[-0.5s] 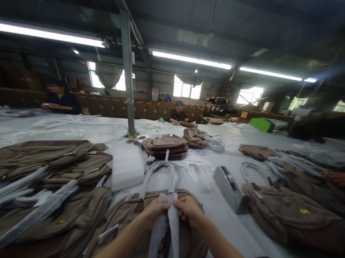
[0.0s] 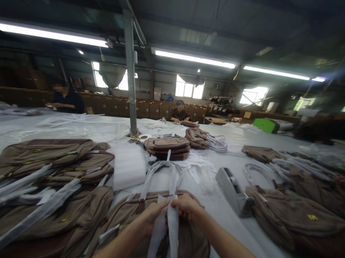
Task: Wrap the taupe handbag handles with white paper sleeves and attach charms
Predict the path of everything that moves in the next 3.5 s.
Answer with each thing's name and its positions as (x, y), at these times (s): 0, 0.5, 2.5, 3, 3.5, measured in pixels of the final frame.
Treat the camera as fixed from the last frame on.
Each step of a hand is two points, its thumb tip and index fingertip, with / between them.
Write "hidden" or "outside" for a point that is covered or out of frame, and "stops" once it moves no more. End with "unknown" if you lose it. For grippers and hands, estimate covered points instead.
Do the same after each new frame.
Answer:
white paper sleeve: (162, 221) (169, 223) hidden hidden (171, 216)
piece of clear tape: hidden hidden hidden (252, 204) (229, 209)
left hand: (174, 200)/(175, 210) (169, 208)/(172, 214) unknown

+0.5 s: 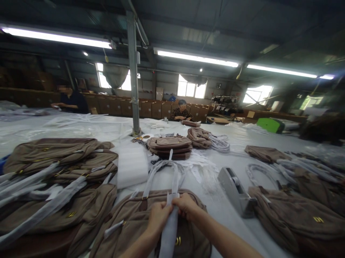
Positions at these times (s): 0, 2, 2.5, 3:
white paper sleeve: (170, 222) hidden hidden (173, 215)
piece of clear tape: hidden hidden (255, 205) (231, 210)

